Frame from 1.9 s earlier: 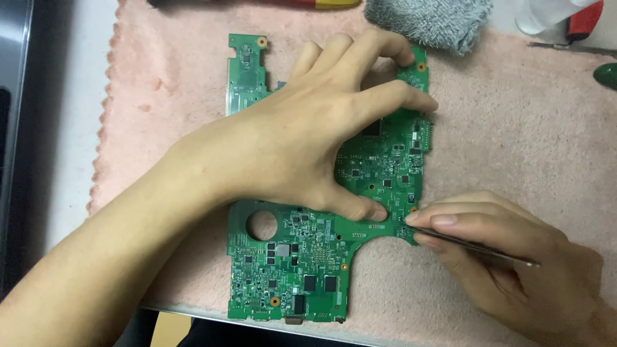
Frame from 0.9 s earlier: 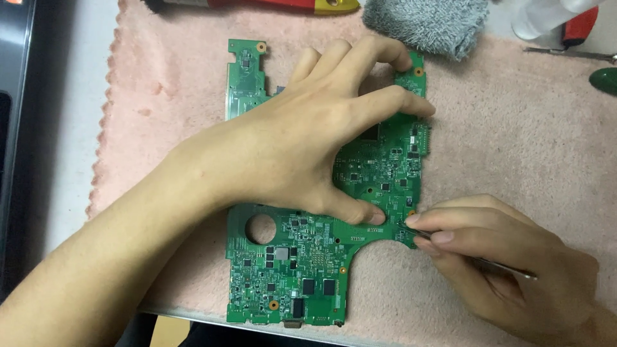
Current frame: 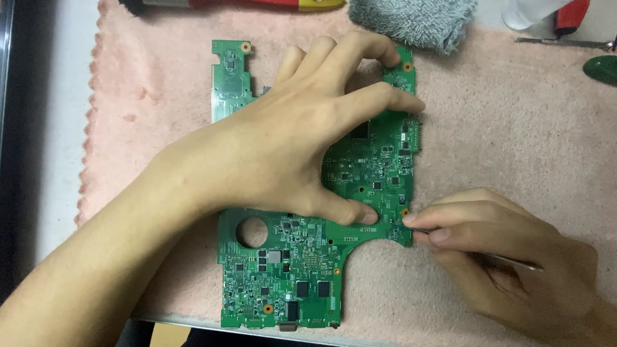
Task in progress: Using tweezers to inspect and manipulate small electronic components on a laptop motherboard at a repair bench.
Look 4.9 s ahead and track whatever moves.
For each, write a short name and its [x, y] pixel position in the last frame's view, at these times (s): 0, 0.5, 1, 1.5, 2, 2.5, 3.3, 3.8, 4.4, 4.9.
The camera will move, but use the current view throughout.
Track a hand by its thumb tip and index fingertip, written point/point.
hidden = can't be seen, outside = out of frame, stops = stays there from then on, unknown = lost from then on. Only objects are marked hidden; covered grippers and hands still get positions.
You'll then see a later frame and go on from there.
metal tweezers: [472, 247] [474, 241] [478, 244] [482, 241] [482, 241] [484, 241] [477, 259] [478, 262] stops
right hand: [419, 246]/[431, 236] [421, 238]/[433, 231] [425, 238]/[437, 238] [439, 232]/[447, 233] [438, 232]/[444, 237] [439, 235]/[444, 235] [429, 249]/[429, 250] [430, 251]/[428, 251] [428, 262]/[427, 258] [428, 255]/[424, 254]

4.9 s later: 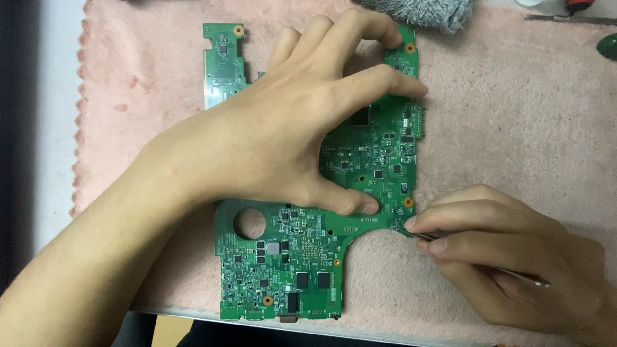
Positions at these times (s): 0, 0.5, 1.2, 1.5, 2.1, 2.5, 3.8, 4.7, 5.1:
metal tweezers: [478, 257] [485, 264] [487, 264] [480, 261] [500, 243] [524, 186] [479, 213] [453, 248] [459, 243]
left hand: [372, 222]/[419, 95] [374, 222]/[416, 95] [370, 221]/[415, 96] [369, 220]/[415, 97] [368, 222]/[415, 95] [368, 222]/[417, 93] [383, 107]/[396, 81] stops
right hand: [429, 247]/[425, 245] [437, 252]/[431, 249] [434, 255]/[431, 249] [425, 250]/[424, 246] [445, 232]/[457, 241] [465, 201]/[498, 188] [431, 225]/[442, 209] [415, 256]/[419, 248] [420, 245]/[423, 243]

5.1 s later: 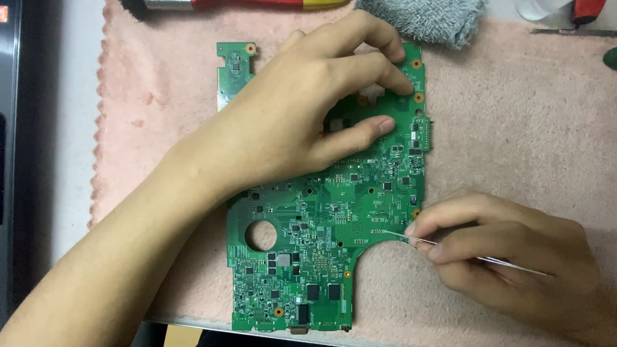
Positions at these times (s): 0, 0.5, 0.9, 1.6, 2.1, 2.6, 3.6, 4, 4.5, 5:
metal tweezers: [469, 254] [476, 234] [464, 258] [465, 259] [457, 259] [459, 259] [468, 246] [459, 244] [463, 239] [455, 245]
left hand: [391, 125]/[406, 97] [390, 124]/[406, 96] [390, 126]/[405, 95] [374, 84]/[404, 89] [379, 84]/[404, 90] stops
right hand: [429, 256]/[433, 254] [433, 239]/[426, 231] [425, 253]/[420, 249] [424, 251]/[417, 250] [416, 256]/[412, 248] [419, 254]/[416, 247] [424, 240]/[420, 244] [413, 243]/[412, 236] [414, 240]/[415, 234] [413, 245]/[406, 240]

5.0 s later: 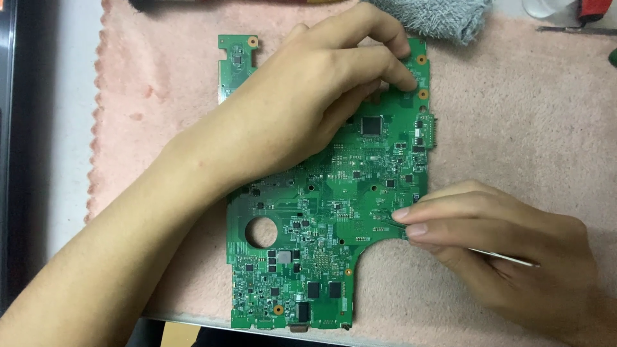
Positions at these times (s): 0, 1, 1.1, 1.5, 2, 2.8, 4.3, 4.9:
metal tweezers: [460, 243] [463, 238] [467, 233] [465, 235] [467, 231] [483, 223] [487, 235] [474, 196]
right hand: [416, 243]/[410, 237] [418, 235]/[411, 231] [424, 229]/[419, 222] [421, 235]/[420, 225] [431, 226]/[420, 223] [437, 218]/[431, 215] [443, 224]/[430, 230] [461, 210]/[472, 177]

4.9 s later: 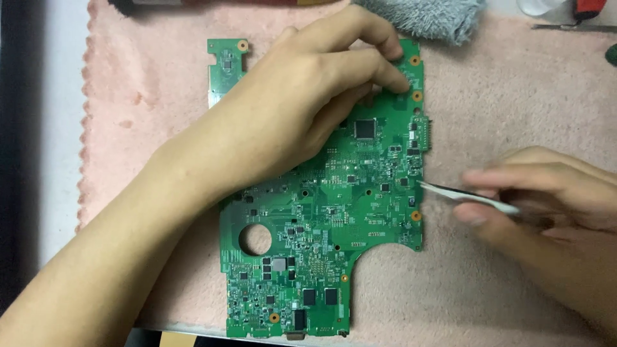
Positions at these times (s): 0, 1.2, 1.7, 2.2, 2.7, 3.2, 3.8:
metal tweezers: [472, 198] [495, 218] [495, 214] stops
right hand: [460, 212]/[470, 178] [435, 214]/[439, 208] [428, 213]/[440, 207] [430, 212]/[437, 205] [434, 214]/[440, 210] [434, 214]/[447, 203] [432, 211]/[446, 205]

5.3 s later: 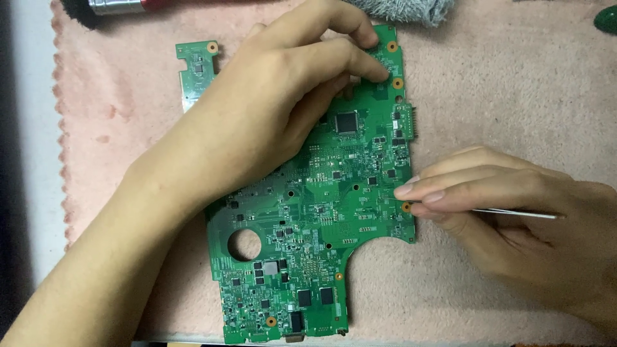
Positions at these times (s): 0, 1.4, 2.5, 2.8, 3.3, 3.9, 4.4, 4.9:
metal tweezers: [481, 208] [474, 231] [466, 207] [460, 202] [455, 202] [461, 199] [451, 203] [453, 205]
right hand: [415, 209]/[421, 201] [415, 234]/[407, 221] [411, 211]/[431, 196] [409, 210]/[421, 195] [417, 204]/[407, 198] [428, 204]/[414, 195] [411, 202]/[402, 195] [419, 202]/[398, 207]

